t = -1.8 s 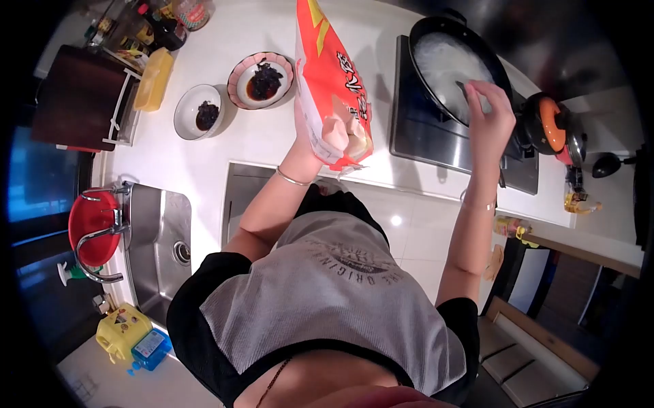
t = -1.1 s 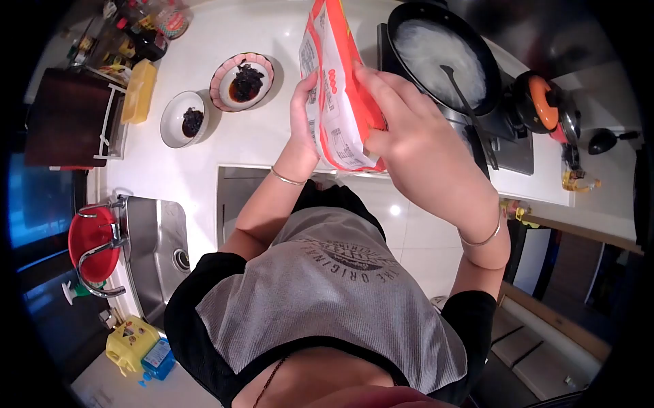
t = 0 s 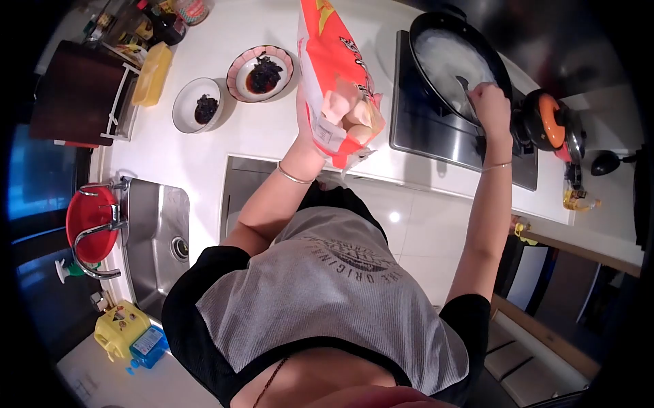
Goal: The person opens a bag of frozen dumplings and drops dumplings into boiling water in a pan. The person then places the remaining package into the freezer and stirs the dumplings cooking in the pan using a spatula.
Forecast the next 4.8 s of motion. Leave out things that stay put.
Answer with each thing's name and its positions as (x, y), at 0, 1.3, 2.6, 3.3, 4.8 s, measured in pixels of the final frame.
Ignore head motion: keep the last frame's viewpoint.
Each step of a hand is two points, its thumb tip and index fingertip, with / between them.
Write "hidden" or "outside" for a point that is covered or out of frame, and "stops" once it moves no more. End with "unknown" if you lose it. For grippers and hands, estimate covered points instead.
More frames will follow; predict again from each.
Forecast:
red and white dumpling bag: (335, 87) (337, 107) (478, 217) (510, 308) (285, 108)
left hand: (317, 73)/(339, 60) (312, 91)/(334, 81) (485, 222)/(485, 258) (513, 283)/(515, 288) (265, 101)/(287, 88)
right hand: (475, 94)/(479, 95) (459, 126)/(468, 121) (498, 306)/(506, 305) (484, 351)/(495, 342) (456, 96)/(461, 84)

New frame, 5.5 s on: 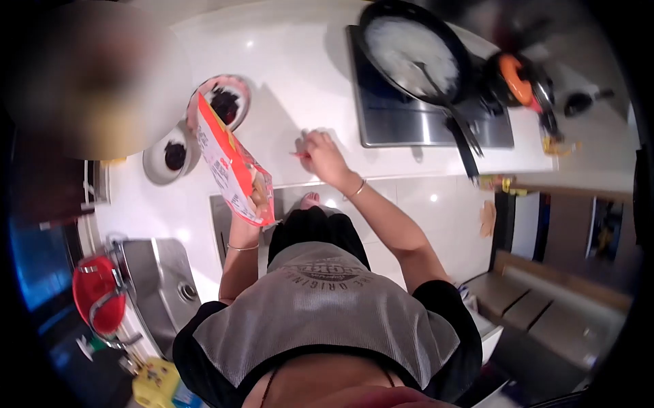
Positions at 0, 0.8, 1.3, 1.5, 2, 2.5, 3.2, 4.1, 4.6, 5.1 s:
red and white dumpling bag: (233, 165) (455, 366) (454, 362) (465, 339) (526, 303) (546, 292) (564, 274) (573, 256) (563, 274) (563, 286)
torn red bag corner: (297, 154) (331, 343) hidden hidden hidden hidden hidden hidden hidden hidden
steel freezer door: hidden hidden hidden hidden (512, 311) (512, 311) (512, 311) (540, 292) (536, 303) (563, 305)
left hand: (256, 184)/(248, 169) (453, 365)/(447, 371) (449, 357)/(443, 360) (461, 334)/(457, 339) (530, 294)/(524, 298) (541, 298)/(535, 297) (564, 274)/(564, 270) (574, 250)/(575, 249) (563, 271)/(564, 269) (564, 283)/(564, 283)
right hand: (306, 156)/(307, 149) (335, 348)/(331, 346) (314, 327)/(308, 329) (347, 308)/(346, 308) (503, 330)/(504, 325) (541, 305)/(541, 304) (546, 304)/(544, 308) (542, 295)/(543, 298) (531, 303)/(526, 304) (527, 320)/(528, 319)

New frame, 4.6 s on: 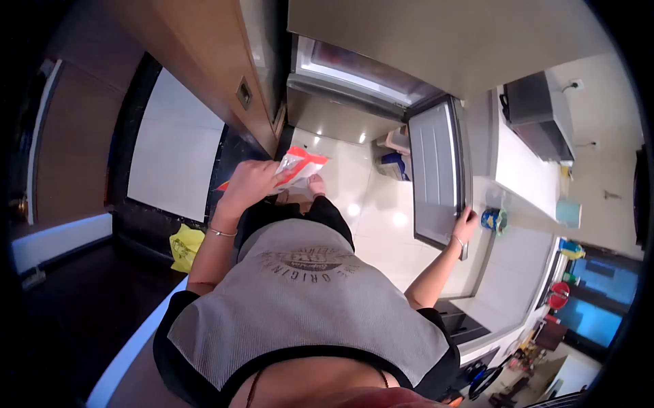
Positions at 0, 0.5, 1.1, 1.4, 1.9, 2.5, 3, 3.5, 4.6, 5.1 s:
red and white dumpling bag: (294, 168) (323, 128) (324, 98) (374, 63) (351, 69) (347, 76) (367, 65) hidden hidden hidden
steel freezer door: (439, 171) (454, 135) (454, 135) (454, 135) (454, 135) (454, 135) (454, 135) (454, 135) (379, 147) (369, 87)
clear plastic freezer drawer: (363, 73) (355, 67) (358, 79) (379, 92) (369, 99) (368, 95) (373, 91) (362, 71) (353, 75) hidden
left hand: (284, 175)/(273, 174) (312, 138)/(309, 135) (311, 109)/(309, 105) (363, 66)/(372, 58) (372, 88)/(376, 83) (381, 68)/(381, 59) (361, 79)/(355, 63) (304, 132)/(306, 122) (365, 238)/(378, 202) (361, 84)/(337, 51)
right hand: (467, 207)/(470, 211) (377, 59)/(370, 57) (364, 84)/(364, 84) (375, 99)/(357, 100) (385, 72)/(373, 63) (416, 129)/(409, 126) (364, 101)/(360, 105) (374, 53)/(369, 56) (425, 186)/(431, 182) (404, 258)/(404, 260)

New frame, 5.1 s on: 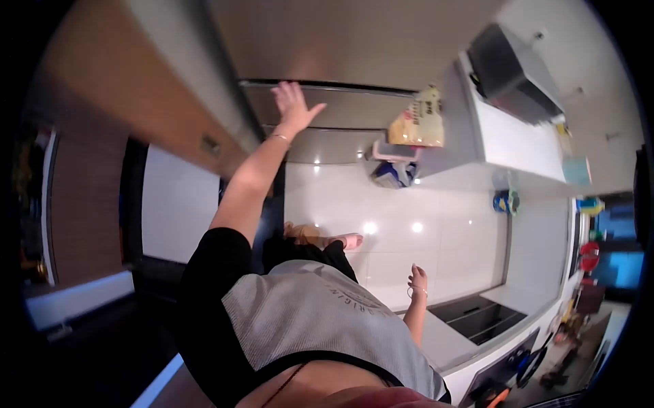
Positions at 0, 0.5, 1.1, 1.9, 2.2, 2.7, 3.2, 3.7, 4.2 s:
dark metal spatula: hidden hidden (562, 338) (557, 347) (560, 347) (576, 342) (574, 343) (564, 348) (558, 352)
left hand: (322, 106)/(291, 82) (336, 170)/(332, 152) (522, 247)/(526, 243) (547, 331)/(544, 333) (547, 338)/(544, 340) stops
right hand: (412, 263)/(413, 266) (457, 262)/(454, 262) (530, 321)/(530, 321) (548, 342)/(551, 344) (548, 346)/(549, 347) (565, 349)/(566, 349) (562, 349)/(563, 350) (550, 352)/(552, 352) (544, 355)/(546, 355)

